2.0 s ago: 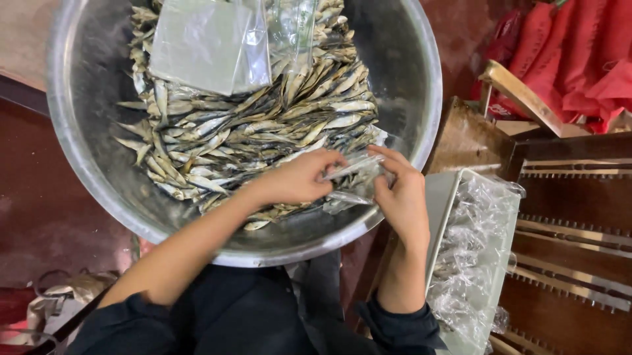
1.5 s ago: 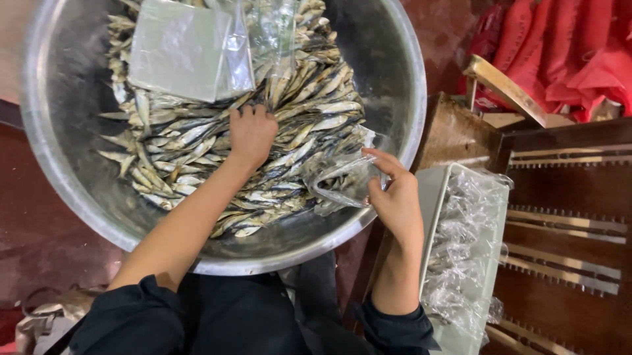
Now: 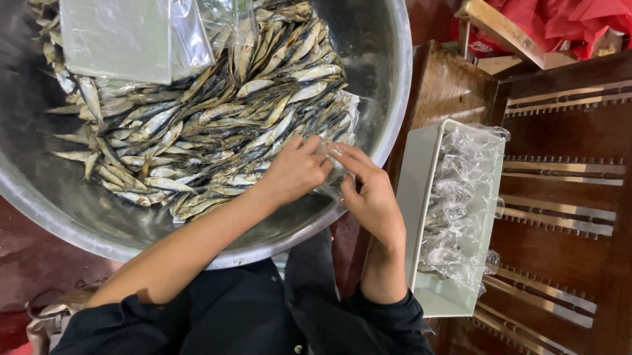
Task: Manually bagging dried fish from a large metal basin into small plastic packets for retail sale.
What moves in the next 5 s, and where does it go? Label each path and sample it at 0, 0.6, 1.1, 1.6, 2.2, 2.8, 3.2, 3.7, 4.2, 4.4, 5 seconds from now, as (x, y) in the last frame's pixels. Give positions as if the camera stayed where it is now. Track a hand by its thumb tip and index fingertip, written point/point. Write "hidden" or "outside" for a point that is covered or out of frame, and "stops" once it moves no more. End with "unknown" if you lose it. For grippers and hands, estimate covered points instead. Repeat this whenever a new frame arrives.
clear plastic bag of dried fish: (335, 175) (328, 175) (319, 178) (318, 164) (327, 174) (328, 178) (326, 179) (324, 165) (315, 168) (313, 167) (327, 174)
small dried fish: hidden hidden hidden hidden hidden hidden hidden hidden (280, 115) (254, 120) hidden
left hand: (326, 162)/(325, 162) (316, 184)/(327, 184) (292, 99)/(280, 87) (259, 105)/(262, 103) (319, 152)/(310, 165) (317, 154)/(318, 155) (317, 185)/(312, 183) (283, 123)/(281, 121) (273, 122)/(273, 121) (244, 122)/(244, 114) (331, 176)/(333, 178)
right hand: (350, 178)/(330, 152) (351, 174)/(334, 151) (355, 186)/(338, 165) (351, 165)/(340, 140) (347, 179)/(327, 153) (342, 181)/(323, 154) (343, 182)/(325, 150) (370, 173)/(359, 143) (349, 174)/(328, 142) (349, 175)/(329, 144) (345, 187)/(325, 161)

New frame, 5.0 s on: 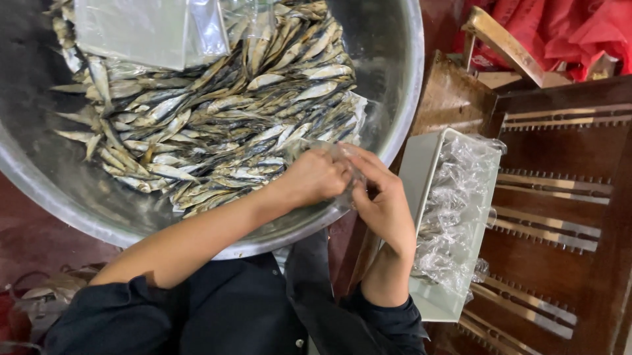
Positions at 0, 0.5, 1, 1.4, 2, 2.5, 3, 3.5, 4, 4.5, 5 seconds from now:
clear plastic bag of dried fish: (341, 170) (341, 166) (327, 167) (324, 155) (328, 150) (335, 158) (331, 170) (331, 164) (328, 165) (320, 160) (329, 154)
small dried fish: hidden hidden hidden hidden (266, 104) (323, 145) hidden hidden hidden hidden hidden
left hand: (340, 173)/(341, 175) (331, 179)/(326, 188) (245, 108)/(251, 100) (256, 120)/(257, 117) (247, 92)/(244, 83) (328, 159)/(333, 158) (321, 150)/(314, 152) (317, 151)/(313, 155) (314, 158)/(314, 160) (237, 128)/(242, 122) (227, 174)/(230, 177)
right hand: (357, 184)/(340, 156) (352, 182)/(335, 156) (361, 177)/(347, 142) (364, 167)/(354, 126) (370, 159)/(354, 121) (359, 166)/(340, 129) (348, 174)/(327, 139) (354, 173)/(338, 153) (346, 170)/(326, 150) (354, 166)/(342, 147) (369, 163)/(364, 143)

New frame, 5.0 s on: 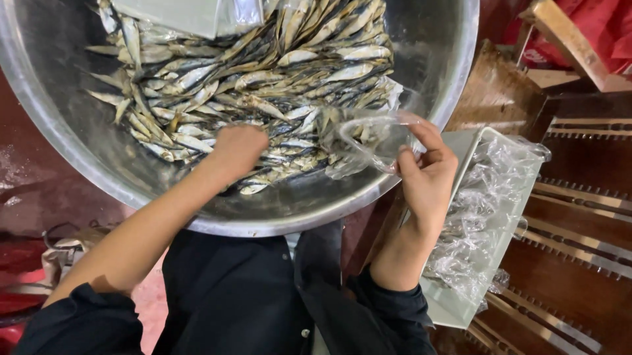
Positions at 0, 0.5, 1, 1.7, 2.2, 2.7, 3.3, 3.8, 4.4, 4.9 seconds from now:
clear plastic bag of dried fish: (362, 139) (375, 136) (364, 150) (375, 157) (392, 118) (396, 123) (377, 118) (387, 127) (416, 126) (411, 132)
small dried fish: hidden hidden hidden hidden hidden hidden hidden (309, 164) (385, 127) hidden
left hand: (252, 150)/(255, 153) (305, 147)/(307, 146) (318, 174)/(331, 164) (374, 131)/(365, 127) (320, 91)/(319, 91) (319, 150)/(319, 146) (301, 143)/(303, 142) (302, 162)/(303, 158) (382, 125)/(381, 122) (360, 139)/(358, 140)
right hand: (404, 153)/(402, 131) (415, 147)/(422, 112) (398, 159)/(391, 127) (385, 168)/(377, 135) (423, 129)/(446, 91) (444, 139)/(475, 98) (414, 142)/(424, 95) (417, 148)/(421, 101) (421, 138)/(423, 94) (410, 133)/(406, 100)

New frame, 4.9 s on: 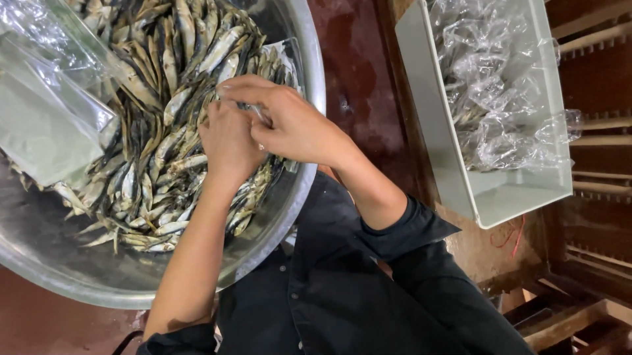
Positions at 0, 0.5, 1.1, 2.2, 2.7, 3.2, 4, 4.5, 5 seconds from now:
clear plastic bag of dried fish: (252, 115) (230, 89) (195, 80) (226, 105) (236, 106) (235, 120) (240, 142) (198, 211) (155, 280)
left hand: (260, 135)/(260, 137) (213, 128)/(214, 125) (270, 125)/(262, 119) (224, 97)/(222, 97) (248, 122)/(246, 123) (240, 118)/(239, 121) (240, 141)/(241, 136) (233, 243)/(158, 147) (76, 276)/(160, 244)
right hand: (249, 119)/(218, 95) (250, 69)/(221, 28) (221, 72)/(190, 7) (241, 107)/(183, 69) (243, 116)/(192, 85) (249, 125)/(179, 93) (249, 140)/(201, 117) (170, 210)/(190, 213) (325, 236)/(237, 131)

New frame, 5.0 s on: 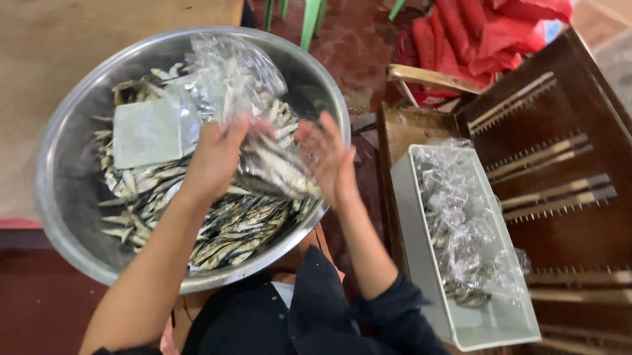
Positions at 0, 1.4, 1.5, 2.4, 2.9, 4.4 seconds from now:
clear plastic bag of dried fish: (262, 148) (238, 121) (247, 114) (240, 113) (256, 130) (260, 129)
left hand: (249, 115)/(274, 132) (253, 145)/(222, 108) (264, 148)/(242, 109) (174, 113)/(182, 107) (237, 126)/(235, 117) (240, 124)/(248, 129)
right hand: (357, 148)/(321, 111) (267, 151)/(255, 141) (294, 136)/(263, 137) (298, 110)/(268, 110) (289, 148)/(280, 133) (278, 130)/(284, 116)

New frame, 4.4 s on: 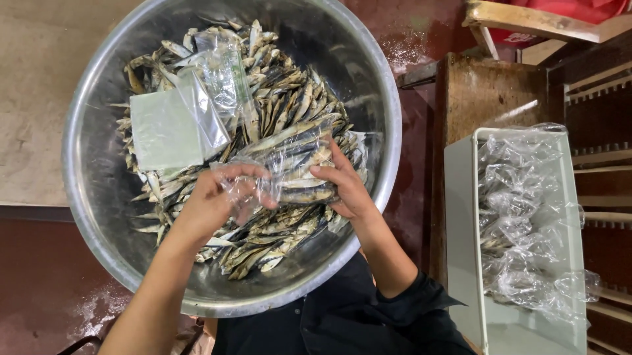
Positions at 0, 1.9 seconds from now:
clear plastic bag of dried fish: (286, 166) (292, 145)
left hand: (258, 182)/(270, 178) (260, 198)/(261, 190)
right hand: (309, 162)/(319, 127) (338, 150)/(303, 143)

